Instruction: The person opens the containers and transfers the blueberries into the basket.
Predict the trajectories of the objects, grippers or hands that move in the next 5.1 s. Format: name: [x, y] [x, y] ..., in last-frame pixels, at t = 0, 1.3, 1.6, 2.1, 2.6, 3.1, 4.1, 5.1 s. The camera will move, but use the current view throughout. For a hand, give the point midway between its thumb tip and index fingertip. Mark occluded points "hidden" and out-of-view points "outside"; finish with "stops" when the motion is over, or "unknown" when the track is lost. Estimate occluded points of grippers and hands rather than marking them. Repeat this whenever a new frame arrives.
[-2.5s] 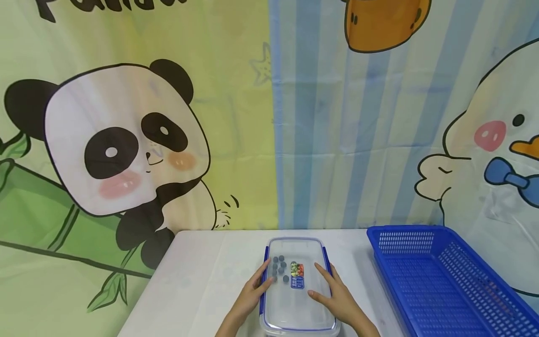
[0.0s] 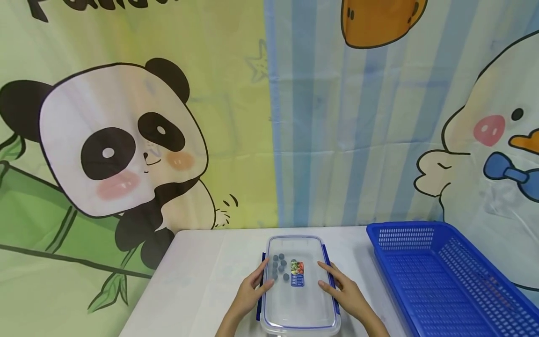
right hand: [317, 273] [323, 274] [324, 275] [322, 272] [321, 271] [321, 271] [322, 270] [319, 261]

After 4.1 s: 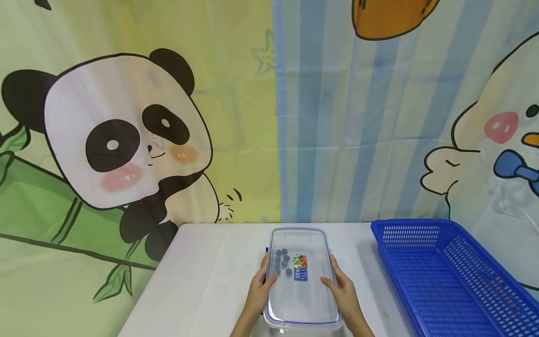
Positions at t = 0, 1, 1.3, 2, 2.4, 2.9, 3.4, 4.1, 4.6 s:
clear plastic lid with blue rim and label: [302, 274] [298, 266] [268, 260] [199, 275] [204, 280] stops
left hand: [270, 264] [265, 256] [236, 249] [173, 267] [178, 270] [179, 272] [179, 274] [203, 260] [266, 266]
right hand: [325, 266] [323, 257] [295, 251] [226, 269] [228, 277] [227, 278] [224, 280] [233, 285] [330, 272]

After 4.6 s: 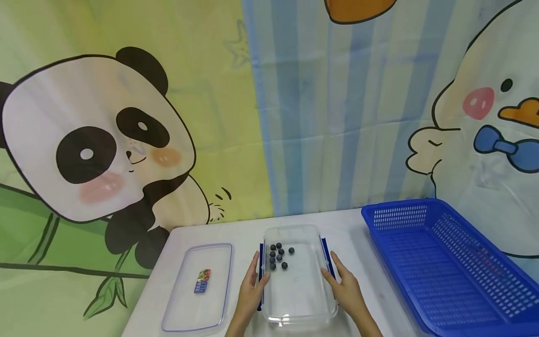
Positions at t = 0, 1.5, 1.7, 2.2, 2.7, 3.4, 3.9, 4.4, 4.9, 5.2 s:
blueberry: hidden hidden hidden hidden hidden hidden hidden [277, 311] [305, 287] [359, 266]
right hand: [325, 262] [277, 303] [278, 306] [280, 314] [276, 318] [275, 319] [276, 319] [277, 313] [310, 286] [360, 266]

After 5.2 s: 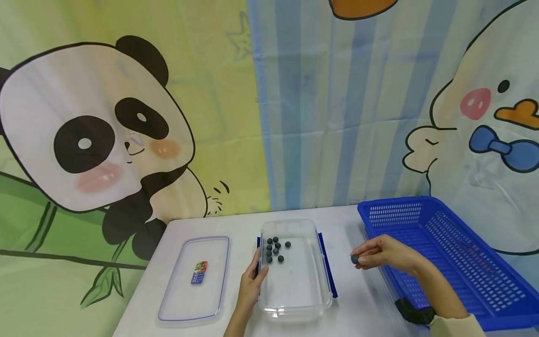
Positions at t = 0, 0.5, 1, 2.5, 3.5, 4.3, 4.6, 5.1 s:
blueberry: [355, 259] [398, 247] [401, 261] hidden hidden hidden hidden hidden
right hand: [355, 260] [399, 249] [405, 264] [283, 250] [281, 251] [281, 258] stops

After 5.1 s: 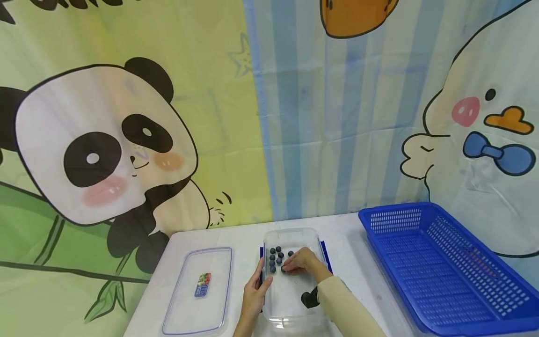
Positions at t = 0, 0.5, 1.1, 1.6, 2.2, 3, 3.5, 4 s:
blueberry: [283, 270] [284, 270] [279, 260] [337, 224] [391, 245] [394, 261] stops
right hand: [283, 268] [283, 270] [279, 259] [339, 224] [393, 247] [397, 250] [356, 215] [290, 239]

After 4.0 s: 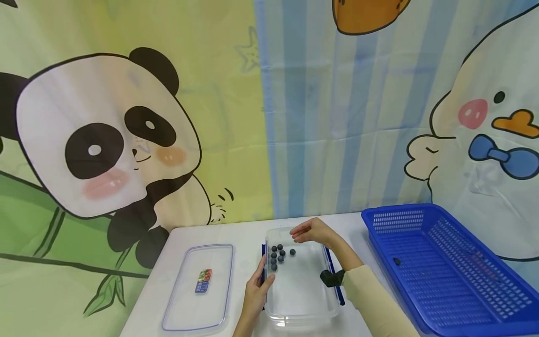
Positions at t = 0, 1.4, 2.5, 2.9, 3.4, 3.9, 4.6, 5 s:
blueberry: [292, 252] [294, 252] [293, 250] [290, 230] [354, 210] [397, 234] [397, 248] [391, 251]
right hand: [293, 237] [290, 248] [287, 251] [286, 233] [351, 212] [396, 237] [398, 253] [399, 248]

